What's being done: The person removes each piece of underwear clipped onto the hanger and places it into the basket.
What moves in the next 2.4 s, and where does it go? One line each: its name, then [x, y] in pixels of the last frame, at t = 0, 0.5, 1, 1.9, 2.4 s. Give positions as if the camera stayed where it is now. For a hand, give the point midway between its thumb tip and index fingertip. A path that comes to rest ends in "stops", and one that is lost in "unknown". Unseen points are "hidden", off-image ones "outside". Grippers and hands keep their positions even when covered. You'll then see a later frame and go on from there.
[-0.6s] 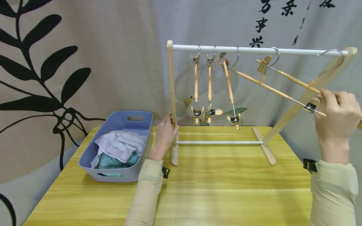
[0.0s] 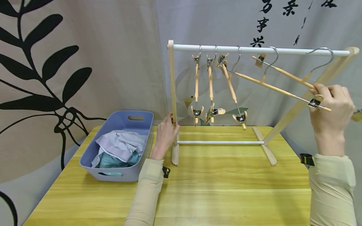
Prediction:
wooden clip hanger: [305, 83] [298, 80] [294, 84] stops
right hand: [311, 85] [304, 83] [301, 87] [295, 96] [282, 105]

